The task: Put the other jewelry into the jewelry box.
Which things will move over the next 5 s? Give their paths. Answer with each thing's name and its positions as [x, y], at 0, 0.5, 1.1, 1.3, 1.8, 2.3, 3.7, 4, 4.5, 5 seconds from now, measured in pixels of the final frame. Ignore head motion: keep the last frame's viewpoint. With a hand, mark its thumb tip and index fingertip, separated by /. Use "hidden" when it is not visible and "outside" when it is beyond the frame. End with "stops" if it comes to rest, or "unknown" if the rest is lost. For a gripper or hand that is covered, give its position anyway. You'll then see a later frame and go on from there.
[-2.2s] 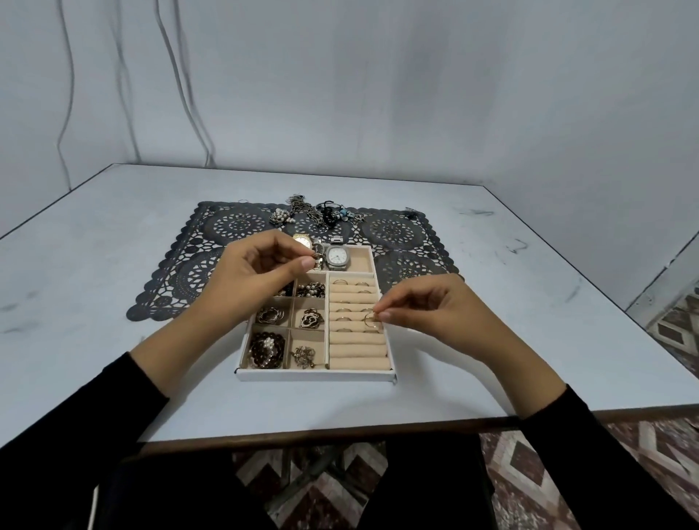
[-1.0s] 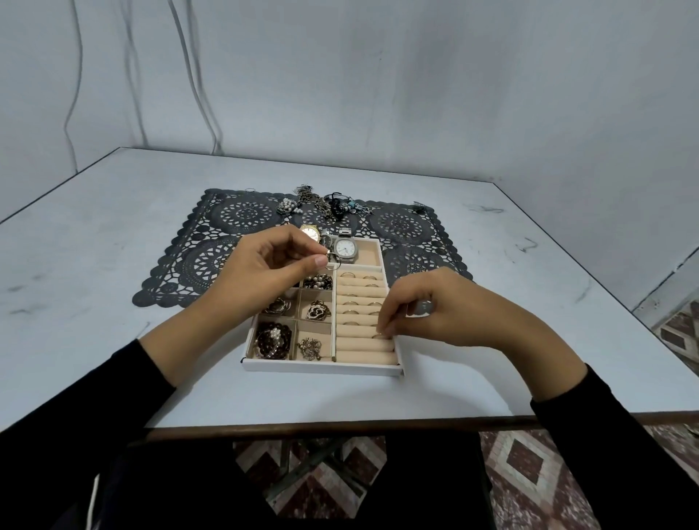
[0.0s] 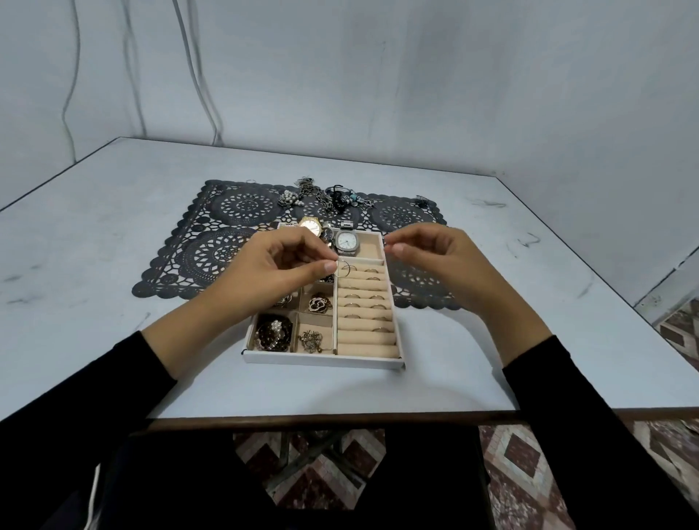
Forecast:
thin metal ring: [342, 268] [349, 285] [354, 323] [356, 326] stops
left hand: [334, 268]/[336, 261] [344, 282]/[345, 273] [356, 317]/[358, 308] [357, 323]/[361, 315] [358, 316]/[360, 309] [357, 323]/[361, 317] [284, 227]/[290, 218] [260, 224]/[249, 202] [271, 206]/[254, 178] [284, 190]/[286, 176]
right hand: [395, 252]/[388, 244] [413, 254]/[409, 247] [414, 256]/[412, 254] [415, 255]/[411, 249] [414, 256]/[410, 251] [414, 256]/[410, 250] [404, 249]/[403, 240] [392, 230]/[394, 218] [362, 203]/[367, 188] [328, 179]/[324, 169]

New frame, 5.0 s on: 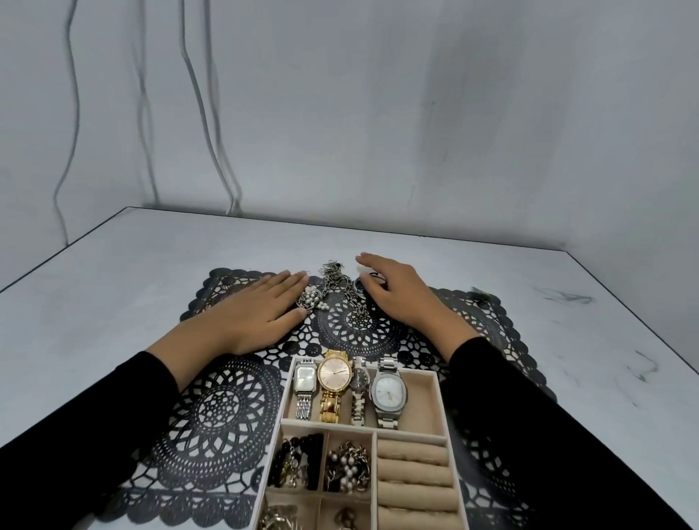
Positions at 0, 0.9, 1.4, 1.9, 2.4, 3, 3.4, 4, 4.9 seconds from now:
slim gold ring: hidden [315, 271] [311, 274] [313, 276] [316, 274] [342, 265] [360, 283] [405, 332] outside
slim silver ring: hidden hidden [293, 289] [293, 289] [295, 290] [283, 282] [292, 293] [328, 355] [365, 486]
left hand: [302, 308]/[309, 267] [288, 292]/[299, 286] [291, 295]/[294, 287] [291, 295]/[292, 285] [291, 296]/[295, 286] [279, 285]/[279, 280] [290, 295]/[286, 290] [324, 360]/[318, 343] [357, 498]/[351, 470]
right hand: [362, 274]/[356, 256] [323, 273]/[313, 266] [310, 272]/[306, 270] [313, 275]/[312, 269] [315, 275]/[316, 270] [346, 266]/[344, 260] [365, 287]/[363, 275] [416, 340]/[411, 318] outside/[476, 523]

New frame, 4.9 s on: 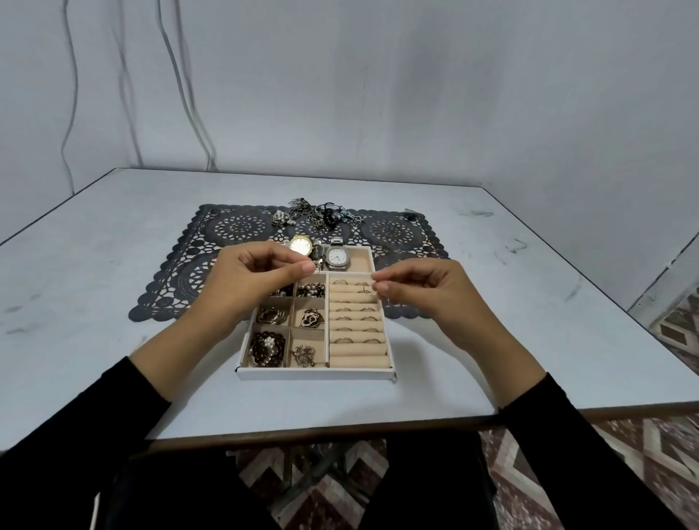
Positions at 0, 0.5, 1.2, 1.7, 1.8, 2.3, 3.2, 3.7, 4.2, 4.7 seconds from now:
slim gold ring: [370, 285] [370, 345] [371, 351] stops
slim silver ring: [316, 266] [320, 271] [319, 272] [318, 270] [318, 271] [319, 271] [324, 277] [326, 284] [339, 299] [350, 343]
left hand: [311, 267]/[307, 262] [313, 273]/[311, 267] [312, 273]/[310, 267] [312, 272]/[311, 267] [313, 272]/[311, 267] [316, 273]/[313, 268] [317, 280]/[315, 272] [325, 285]/[321, 278] [340, 297]/[334, 291] [354, 343]/[349, 335]
right hand: [381, 290]/[376, 278] [378, 341]/[370, 330] [379, 344]/[370, 338] [379, 346]/[369, 342] [378, 349]/[369, 346] [376, 350]/[366, 348] [378, 348]/[368, 350] [385, 264]/[380, 256] [399, 273]/[401, 259] [399, 274]/[401, 265]

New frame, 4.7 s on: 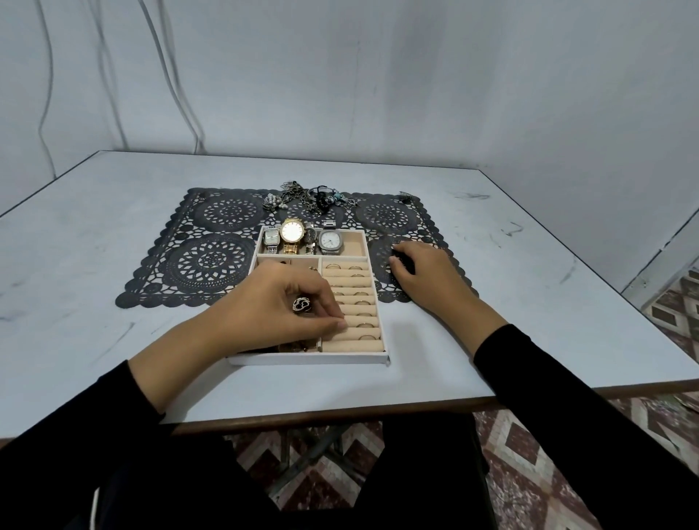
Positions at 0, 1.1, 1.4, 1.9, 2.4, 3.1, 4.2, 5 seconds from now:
left hand: [346, 327]/[341, 319] [339, 326]/[344, 321] [336, 332]/[345, 327] [337, 332]/[345, 329] [336, 335]/[345, 331] [339, 328]/[347, 323] [269, 209]/[266, 189] [319, 203]/[327, 195]
right hand: [393, 258]/[395, 248] [393, 257]/[393, 251] [393, 258]/[393, 252] [393, 257]/[394, 249] [392, 257]/[394, 248] [393, 257]/[394, 246] [358, 207]/[361, 198] [346, 199]/[332, 192]

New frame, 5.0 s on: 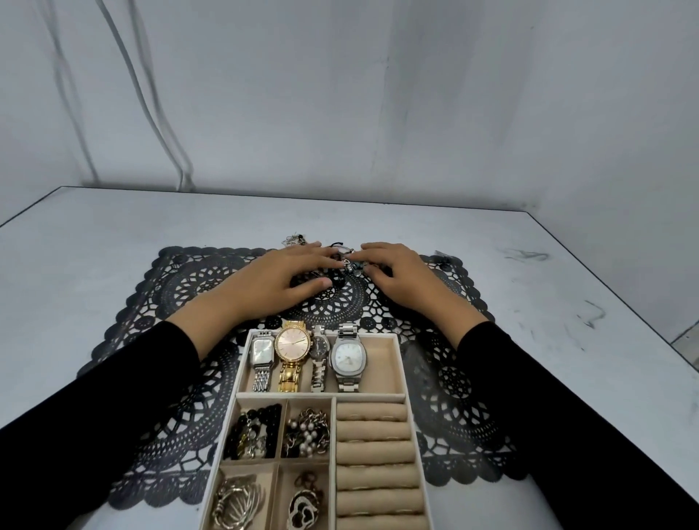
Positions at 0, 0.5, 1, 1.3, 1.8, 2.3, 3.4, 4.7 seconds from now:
silver bangle with blue charm: [353, 262] [357, 266] [355, 255] [358, 255] [364, 250] [372, 245] [375, 275] [357, 366]
black cord bracelet: [337, 260] [340, 263] [334, 261] [336, 257] [336, 256] [326, 244] [293, 266] [292, 273]
left hand: [333, 282]/[343, 264] [332, 287]/[338, 277] [329, 283]/[324, 276] [319, 271]/[322, 264] [313, 263]/[311, 257] [305, 254]/[303, 248] [261, 293]/[258, 285] [256, 311]/[252, 301]
right hand: [368, 266]/[350, 256] [361, 269]/[349, 261] [369, 264]/[364, 261] [371, 264]/[367, 257] [374, 261]/[373, 257] [385, 255]/[383, 249] [402, 294]/[401, 279] [391, 375]/[380, 359]

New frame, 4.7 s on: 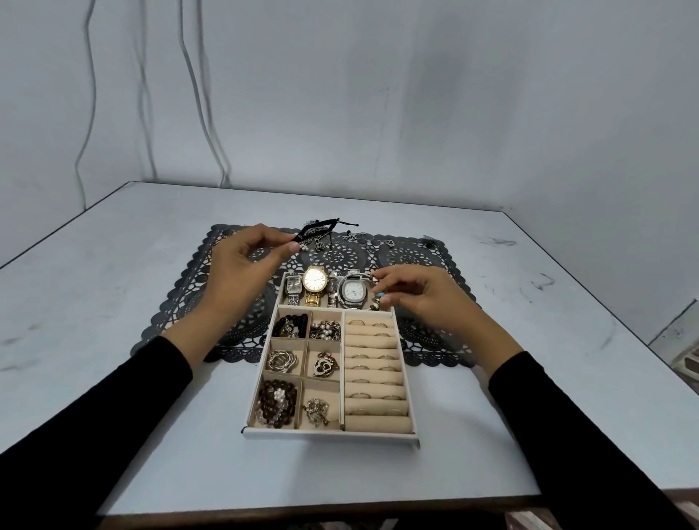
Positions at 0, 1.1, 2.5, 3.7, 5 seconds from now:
black cord bracelet: [317, 229] [343, 255] [348, 296] [352, 299] [352, 302]
left hand: [295, 248]/[292, 241] [316, 268]/[315, 258] [320, 296]/[323, 286] [328, 298]/[333, 286] [286, 257]/[291, 243]
right hand: [383, 300]/[376, 289] [408, 282]/[414, 266] [408, 284]/[415, 274] [408, 283]/[415, 275] [409, 277]/[414, 264]

